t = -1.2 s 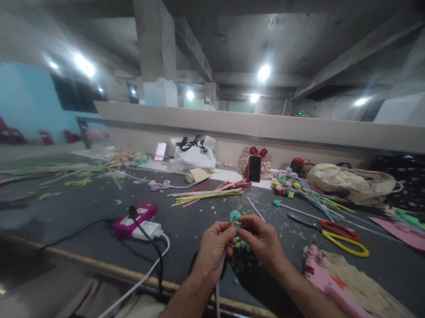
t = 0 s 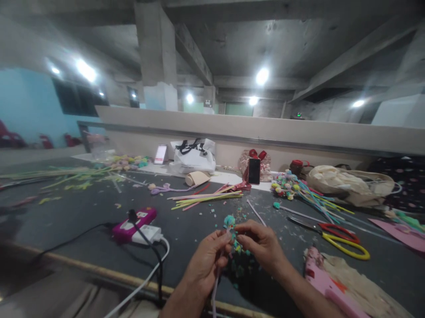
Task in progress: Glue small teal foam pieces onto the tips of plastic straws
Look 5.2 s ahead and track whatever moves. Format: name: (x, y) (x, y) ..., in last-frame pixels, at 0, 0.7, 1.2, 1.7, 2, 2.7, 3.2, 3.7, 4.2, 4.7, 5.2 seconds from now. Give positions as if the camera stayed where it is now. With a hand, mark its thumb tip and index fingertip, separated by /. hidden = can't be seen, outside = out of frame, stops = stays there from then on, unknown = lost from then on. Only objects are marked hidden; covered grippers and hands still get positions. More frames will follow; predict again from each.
lilac straw with teal foam flower: (224, 242) (229, 247) (230, 244) (233, 246) (231, 247) (232, 246) (230, 246) (241, 251) (243, 253) (239, 251) (244, 252)
left hand: (233, 235)/(230, 236) (235, 235)/(237, 239) (235, 236)/(237, 241) (237, 241)/(238, 246) (237, 240)/(237, 245) (237, 238)/(238, 246) (232, 240)/(236, 247) (243, 249)/(248, 263) (246, 253)/(250, 269) (242, 252)/(247, 265) (247, 253)/(251, 268)
right hand: (239, 239)/(234, 235) (238, 234)/(239, 241) (238, 234)/(237, 241) (237, 234)/(241, 243) (237, 233)/(240, 242) (237, 233)/(241, 243) (241, 230)/(240, 237) (243, 248)/(235, 228) (244, 247)/(236, 235) (249, 245)/(236, 229) (246, 251)/(236, 236)

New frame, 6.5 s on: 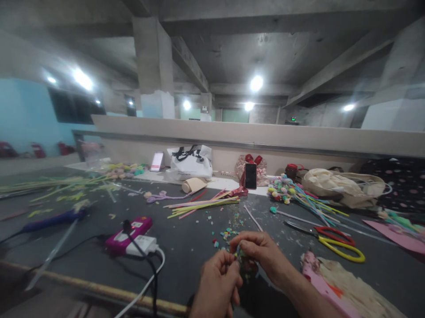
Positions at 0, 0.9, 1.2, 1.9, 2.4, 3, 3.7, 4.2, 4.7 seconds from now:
lilac straw with teal foam flower: (236, 264) (237, 257) (238, 255) (237, 256) (236, 257) (232, 252) (237, 256) (236, 256) (240, 261)
left hand: (239, 262)/(239, 270) (237, 254)/(236, 265) (237, 257)/(235, 264) (235, 262)/(237, 270) (233, 262)/(236, 269) (233, 250)/(233, 267) (243, 258)/(239, 269) (237, 256)/(235, 275) (243, 267)/(246, 281)
right hand: (240, 244)/(231, 249) (245, 236)/(233, 236) (238, 259)/(231, 240) (241, 244)/(232, 240) (239, 242)/(230, 246) (249, 228)/(235, 236) (242, 242)/(232, 245) (249, 230)/(234, 239) (246, 251)/(238, 250)

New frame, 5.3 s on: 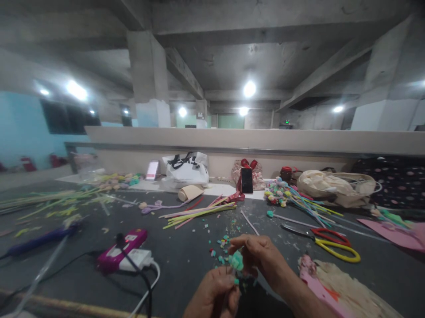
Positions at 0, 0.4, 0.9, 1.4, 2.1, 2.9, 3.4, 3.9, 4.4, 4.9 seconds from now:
lilac straw with teal foam flower: (234, 269) (236, 274) (236, 275) (236, 273) (231, 267) (227, 260) (221, 257) (224, 261) (227, 262) (229, 264)
left hand: (238, 277)/(241, 297) (241, 288)/(244, 287) (237, 287)/(243, 288) (240, 270)/(238, 282) (225, 272)/(229, 280) (230, 261)/(229, 271) (225, 258)/(222, 268) (225, 261)/(224, 271) (229, 263)/(228, 273) (224, 271)/(226, 274)
right hand: (245, 240)/(231, 248) (244, 275)/(232, 258) (241, 275)/(230, 265) (248, 247)/(230, 251) (238, 256)/(229, 254) (229, 266)/(231, 269) (235, 256)/(238, 264) (231, 261)/(236, 271) (230, 262)/(232, 270) (233, 274)/(228, 266)

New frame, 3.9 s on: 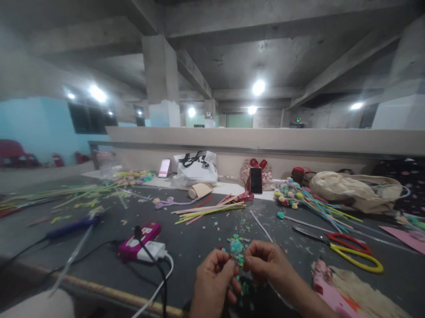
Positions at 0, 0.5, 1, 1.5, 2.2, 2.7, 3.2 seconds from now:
lilac straw with teal foam flower: (235, 258) (239, 260) (240, 261) (241, 264) (233, 257) (242, 264) hidden
pink hot glue gun: (331, 294) (331, 294) (331, 294) (331, 294) (331, 294) (336, 298) (364, 281)
left hand: (237, 258)/(235, 268) (241, 261)/(239, 271) (235, 269)/(237, 272) (233, 268)/(237, 274) (234, 263)/(232, 268) (246, 271)/(241, 272) unknown
right hand: (243, 259)/(248, 269) (242, 260)/(243, 268) (245, 272)/(240, 264) (249, 267)/(242, 253) (312, 267)/(309, 270) outside/(346, 305) (358, 281)/(354, 286)

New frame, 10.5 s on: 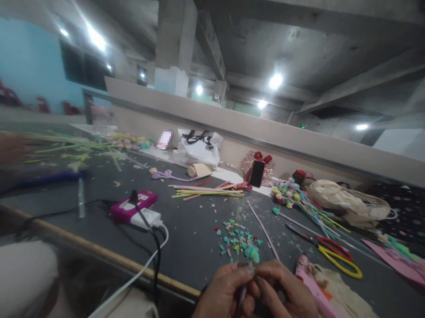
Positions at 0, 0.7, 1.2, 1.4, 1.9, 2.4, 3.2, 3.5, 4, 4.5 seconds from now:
lilac straw with teal foam flower: (248, 270) (258, 283) (262, 294) (262, 297) (261, 299) (261, 301) (264, 294) (265, 299) (265, 297) (262, 284)
left hand: (253, 269)/(256, 291) (262, 280)/(259, 302) (260, 301)/(261, 313) (257, 305)/(260, 317) (251, 307)/outside (253, 306)/outside (260, 297)/(258, 306) (255, 308)/(258, 316) (258, 301)/(258, 311) (262, 284)/(255, 295)
right hand: (261, 281)/(255, 281) (283, 298)/(282, 307) (277, 287)/(277, 301) (275, 289)/(277, 304) (271, 294)/(278, 313) (266, 289)/(278, 307) (287, 294)/(270, 269) outside/(260, 288) outside/(259, 279) (278, 317)/(260, 269)

